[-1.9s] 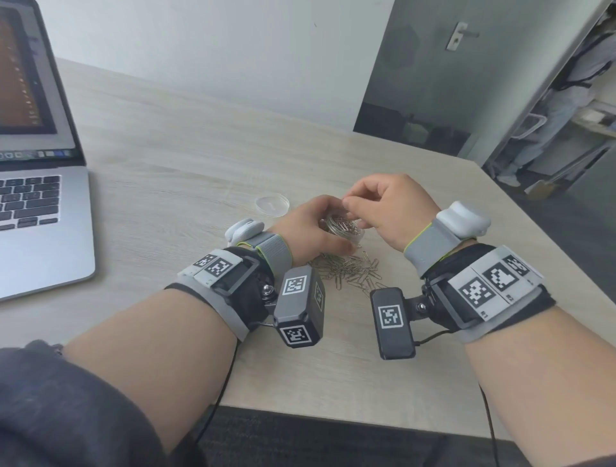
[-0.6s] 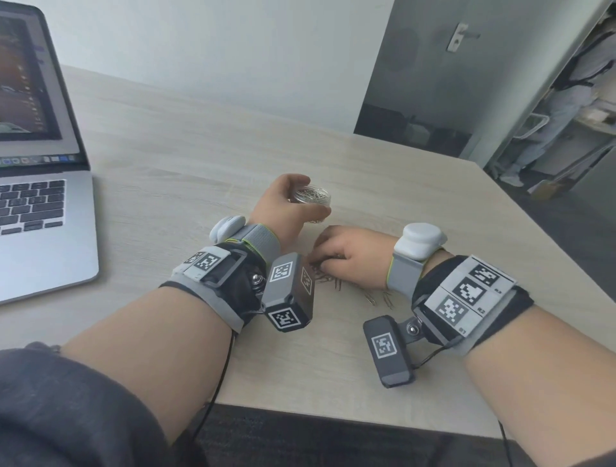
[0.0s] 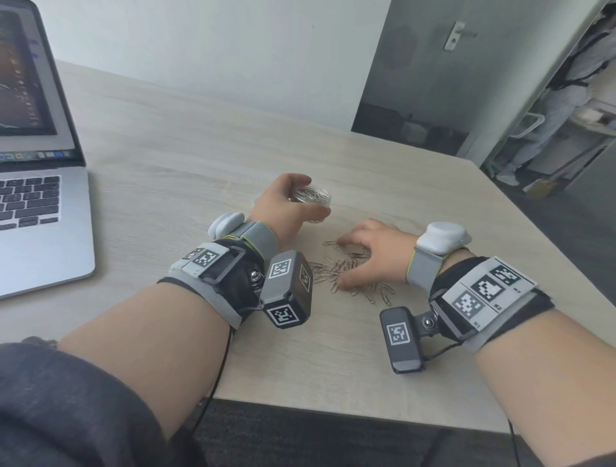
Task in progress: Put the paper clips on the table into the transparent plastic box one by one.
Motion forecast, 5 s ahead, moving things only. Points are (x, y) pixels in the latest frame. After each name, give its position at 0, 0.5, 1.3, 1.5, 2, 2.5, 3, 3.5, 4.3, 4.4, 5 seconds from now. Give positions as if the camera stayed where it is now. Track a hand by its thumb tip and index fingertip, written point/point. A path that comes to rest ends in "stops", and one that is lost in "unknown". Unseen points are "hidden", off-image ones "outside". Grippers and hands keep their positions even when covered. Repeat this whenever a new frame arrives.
transparent plastic box: (312, 201) (319, 209) (333, 227) (339, 236) (327, 218) (313, 205) (315, 206) (318, 209) (336, 228) (335, 227) (326, 220)
bunch of metal paper clips: hidden (352, 267) (362, 211) (347, 213) hidden hidden hidden hidden hidden hidden hidden
bunch of metal paper clips: hidden hidden hidden hidden hidden hidden hidden (339, 270) (335, 212) (334, 218) hidden
left hand: (332, 211)/(312, 182) (333, 220)/(319, 189) (351, 246)/(342, 208) (355, 255)/(351, 220) (345, 232)/(330, 199) (333, 216)/(313, 186) (332, 216)/(314, 188) (333, 221)/(314, 192) (350, 250)/(344, 214) (350, 249)/(343, 214) (342, 236)/(329, 201)
right hand: (335, 283)/(335, 242) (348, 277)/(345, 267) (361, 219)/(363, 219) (347, 221)/(346, 218) (362, 219)/(367, 224) (320, 268)/(322, 237) (310, 284)/(306, 275) (343, 273)/(334, 270) (339, 216)/(337, 212) (338, 218)/(335, 213) (364, 292)/(380, 267)

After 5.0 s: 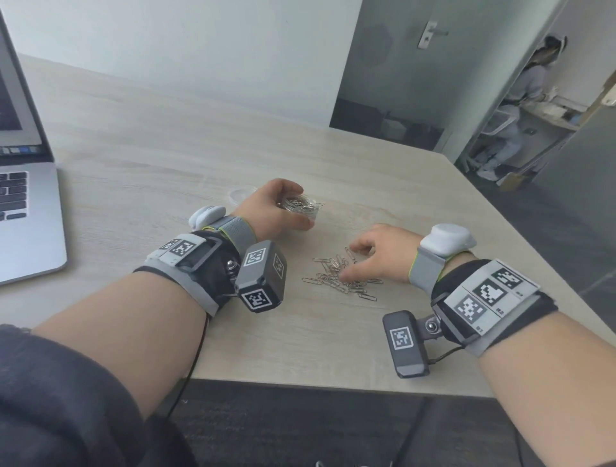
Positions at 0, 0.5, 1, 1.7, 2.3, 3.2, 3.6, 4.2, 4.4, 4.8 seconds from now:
bunch of metal paper clips: hidden (337, 265) (332, 258) (311, 209) hidden hidden hidden hidden hidden hidden
bunch of metal paper clips: hidden hidden hidden hidden hidden (306, 259) (309, 262) (315, 265) (316, 265) (326, 249)
left hand: (315, 224)/(303, 192) (314, 225)/(304, 193) (315, 230)/(306, 197) (319, 239)/(315, 204) (314, 225)/(304, 194) (312, 218)/(296, 189) (313, 217)/(299, 187) (307, 218)/(295, 189) (309, 219)/(297, 190) (314, 222)/(300, 191)
right hand: (337, 277)/(354, 254) (335, 271)/(333, 260) (339, 263)/(339, 261) (319, 210)/(313, 209) (337, 201)/(332, 202) (312, 255)/(301, 255) (307, 271)/(307, 257) (320, 265)/(313, 263) (324, 267)/(313, 264) (333, 249)/(322, 247)

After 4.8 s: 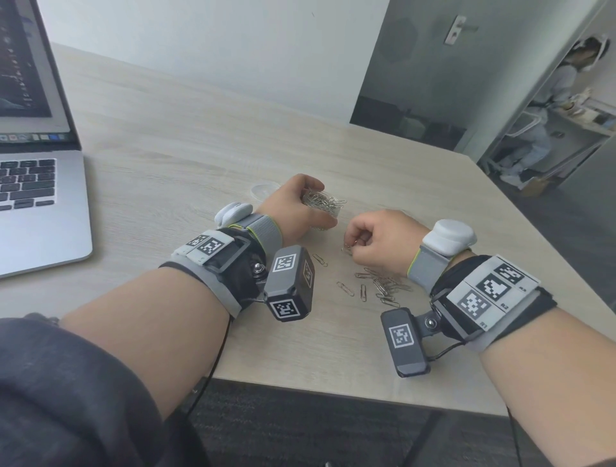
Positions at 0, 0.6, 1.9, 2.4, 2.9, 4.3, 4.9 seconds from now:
transparent plastic box: (322, 206) (333, 216) (329, 208) (318, 199) (320, 202) (360, 219) (359, 221)
bunch of metal paper clips: (348, 250) (331, 201) hidden hidden hidden hidden hidden
bunch of metal paper clips: hidden hidden hidden hidden hidden (378, 281) (392, 245)
left hand: (337, 222)/(324, 189) (350, 238)/(340, 205) (344, 227)/(339, 184) (335, 214)/(322, 181) (333, 216)/(323, 183) (378, 237)/(367, 202) (374, 239)/(367, 201)
right hand: (356, 251)/(345, 249) (339, 200)/(334, 195) (364, 211)/(338, 202) (341, 245)/(321, 250) (368, 255)/(347, 264) (382, 282)/(376, 278) (393, 248)/(392, 245)

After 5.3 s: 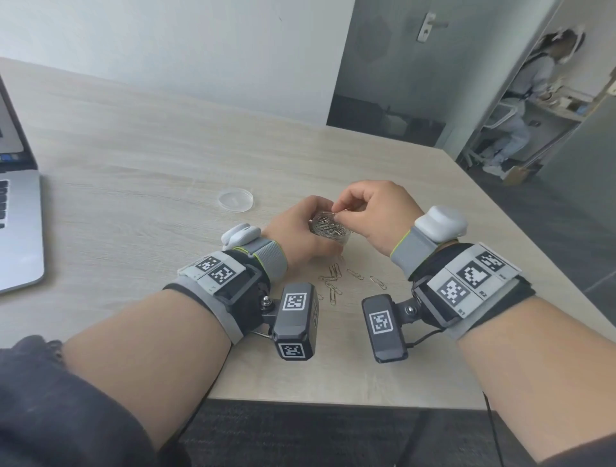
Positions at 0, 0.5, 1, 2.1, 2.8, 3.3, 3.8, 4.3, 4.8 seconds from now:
transparent plastic box: (330, 229) (325, 223) (323, 220) (321, 219) (320, 218) (321, 219) (326, 224) (327, 226) (322, 221)
bunch of metal paper clips: hidden (333, 271) (333, 271) (333, 270) (325, 278) (344, 269) (343, 206) hidden hidden
left hand: (342, 247)/(338, 215) (340, 242)/(332, 208) (338, 237)/(329, 203) (335, 236)/(327, 202) (334, 236)/(328, 202) (336, 237)/(328, 203) (340, 244)/(333, 208) (342, 246)/(335, 212) (336, 238)/(329, 204)
right hand: (337, 215)/(335, 213) (362, 234)/(367, 235) (360, 271)/(369, 271) (335, 265)/(340, 265) (324, 278)/(325, 275) (349, 269)/(340, 268) (345, 207)/(344, 207) (337, 209)/(331, 204) (362, 283)/(360, 277)

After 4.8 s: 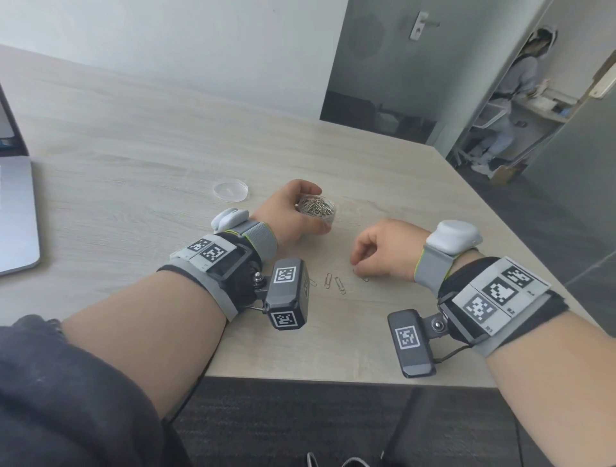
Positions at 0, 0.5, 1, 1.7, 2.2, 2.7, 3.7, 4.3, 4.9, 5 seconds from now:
right hand: (355, 270)/(353, 265) (346, 277)/(344, 276) (340, 278)/(339, 276) (315, 267)/(313, 266) (328, 272)/(317, 268) (348, 260)/(339, 257) (349, 280)/(331, 265) (322, 265)/(330, 263) (315, 278)/(321, 267) (317, 275)/(317, 269)

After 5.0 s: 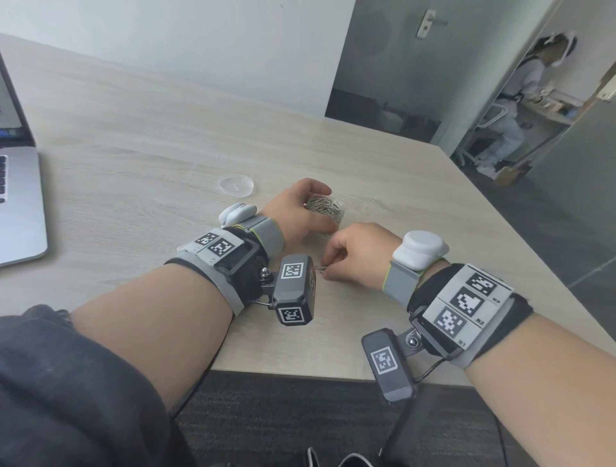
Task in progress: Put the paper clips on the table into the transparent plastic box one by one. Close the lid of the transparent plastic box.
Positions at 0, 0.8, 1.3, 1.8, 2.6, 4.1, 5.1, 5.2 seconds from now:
left hand: (337, 227)/(332, 195) (338, 231)/(332, 197) (338, 232)/(334, 198) (337, 230)/(333, 197) (338, 231)/(334, 199) (336, 213)/(321, 179) (255, 199)/(282, 183) (269, 199)/(284, 184)
right hand: (321, 272)/(322, 266) (352, 252)/(350, 251) (346, 206)/(347, 210) (355, 274)/(335, 267) (352, 276)/(346, 269) (339, 219)/(331, 193) (314, 224)/(330, 194) (313, 224)/(329, 195)

